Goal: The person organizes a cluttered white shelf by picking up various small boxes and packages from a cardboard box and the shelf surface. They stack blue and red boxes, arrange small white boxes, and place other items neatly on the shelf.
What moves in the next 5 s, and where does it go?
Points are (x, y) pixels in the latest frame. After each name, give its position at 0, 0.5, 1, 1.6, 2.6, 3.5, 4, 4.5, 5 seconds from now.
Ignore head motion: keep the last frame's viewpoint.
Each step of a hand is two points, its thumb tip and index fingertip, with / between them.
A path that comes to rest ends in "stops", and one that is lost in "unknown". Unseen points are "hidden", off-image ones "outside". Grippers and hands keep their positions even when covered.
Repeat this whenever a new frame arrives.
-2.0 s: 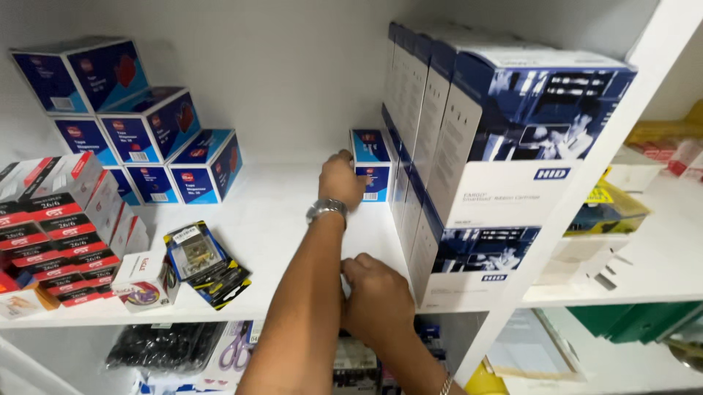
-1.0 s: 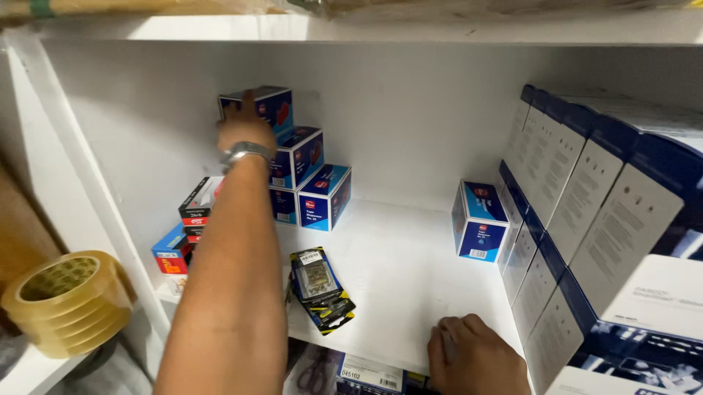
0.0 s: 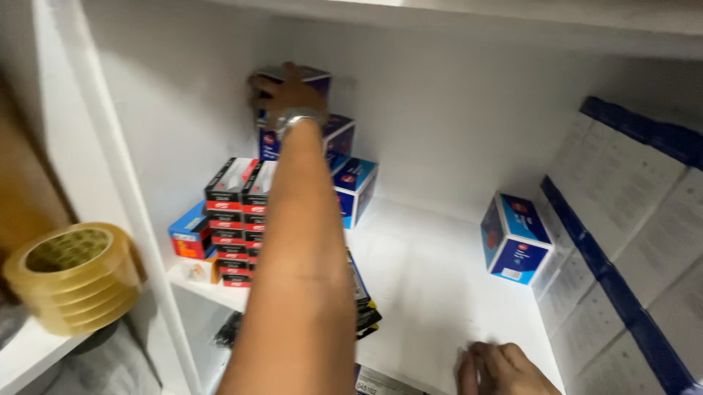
blue tape dispenser box: (292, 93) (329, 79) (537, 187) (545, 196) (540, 201) stops
blue tape dispenser box: (354, 191) (354, 191) (354, 191) (354, 191) (354, 191) (348, 194) (388, 204) (405, 232) (479, 218)
left hand: (318, 106)/(284, 64) (334, 80)/(318, 46) (552, 187)/(495, 161) (540, 219)/(520, 189) (452, 347)/(445, 352) (428, 341)/(422, 333) (431, 336)/(427, 318) (434, 336)/(429, 315) (435, 334)/(433, 322)
right hand: (465, 353)/(468, 345) (459, 349)/(459, 346) (463, 358)/(474, 369) (465, 352)/(478, 369) (355, 200)/(362, 181) (333, 198)/(374, 165) (407, 188)/(431, 165) (401, 192)/(405, 181) (445, 229)/(442, 225)

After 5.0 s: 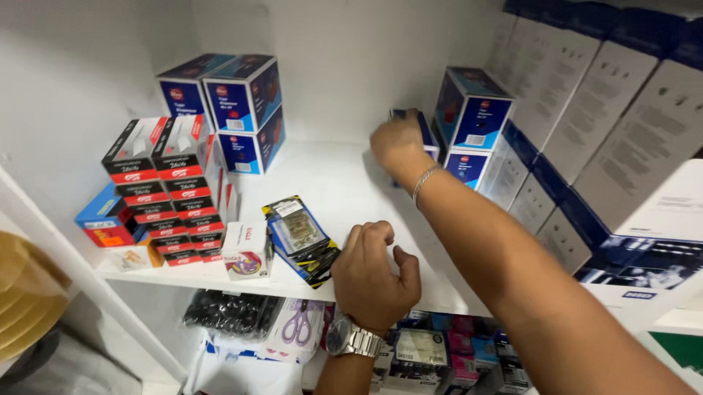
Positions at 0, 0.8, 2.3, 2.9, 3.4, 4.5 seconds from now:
blue tape dispenser box: (417, 136) (422, 144) (412, 161) (412, 161) (412, 161) (423, 160)
blue tape dispenser box: (243, 93) (243, 93) (255, 95) (379, 79) (416, 103) (443, 88)
left hand: (394, 251)/(390, 240) (398, 252)/(393, 232) (368, 253)/(369, 239) (391, 244)/(378, 215) (388, 242)/(383, 215) (395, 241)/(390, 214)
right hand: (388, 155)/(385, 152) (392, 162)/(394, 149) (237, 106)/(271, 62) (350, 92)/(381, 47) (389, 121)/(415, 108) (381, 175)/(394, 145)

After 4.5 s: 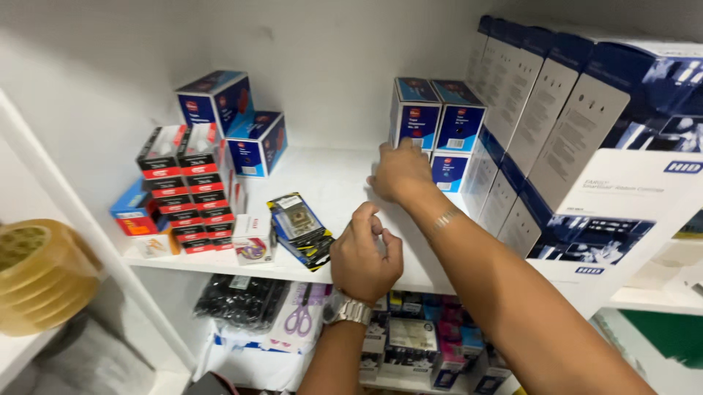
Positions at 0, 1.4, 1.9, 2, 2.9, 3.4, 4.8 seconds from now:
blue tape dispenser box: (257, 143) (267, 135) (266, 130) (275, 126) (473, 61) (462, 62) (468, 65)
left hand: (381, 233)/(376, 208) (266, 130)/(244, 119) (272, 158)/(266, 121) (271, 156)/(264, 110) (489, 62)/(446, 29) (447, 71)/(441, 44) (240, 64)/(209, 67)
right hand: (373, 178)/(385, 153) (382, 240)/(390, 229) (377, 241)/(384, 228) (378, 241)/(386, 228) (400, 256)/(410, 261) (392, 256)/(397, 253) unknown

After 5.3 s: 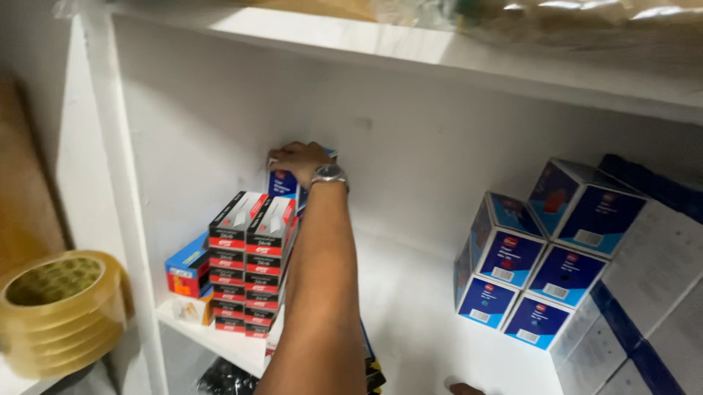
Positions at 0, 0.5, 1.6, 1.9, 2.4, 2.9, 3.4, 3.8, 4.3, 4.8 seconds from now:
blue tape dispenser box: (297, 176) (296, 177) (468, 171) (549, 212) (567, 209) (483, 209) (536, 212) (563, 223) (555, 200) (551, 204)
left hand: (324, 161)/(308, 152) (320, 164)/(299, 151) (491, 183)/(429, 137) (599, 234)/(520, 186) (615, 239)/(544, 145) (470, 219)/(446, 204) (483, 179)/(533, 149) (535, 161)/(548, 175) (553, 215)/(531, 180) (488, 225)/(450, 164)

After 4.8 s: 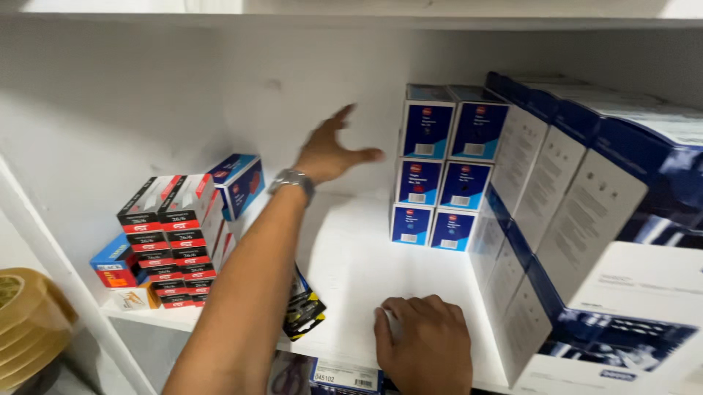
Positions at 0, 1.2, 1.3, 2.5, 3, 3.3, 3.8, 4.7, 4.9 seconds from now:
blue tape dispenser box: (236, 184) (248, 168) (246, 168) (371, 233) (354, 230) (356, 160) (435, 78) (497, 77) (514, 92)
left hand: (382, 151)/(349, 106) (248, 176)/(229, 165) (256, 181)/(222, 152) (355, 200)/(360, 168) (362, 233)/(314, 193) (348, 180)/(297, 135) (390, 60)/(365, 33) (438, 143)/(386, 67) (462, 156)/(443, 101)

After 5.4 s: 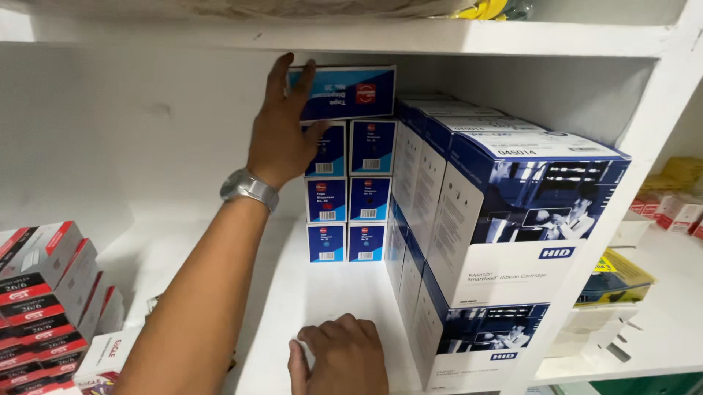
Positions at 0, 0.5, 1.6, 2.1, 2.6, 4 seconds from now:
blue tape dispenser box: (342, 92) (340, 87) (330, 102) stops
left hand: (320, 114)/(305, 58) (327, 96)/(305, 89) (294, 140)/(278, 135) outside unknown
right hand: (294, 346)/(300, 341) (294, 344)/(301, 340) (284, 357)/(290, 351) (280, 366)/(293, 338) (204, 383)/(230, 311) outside

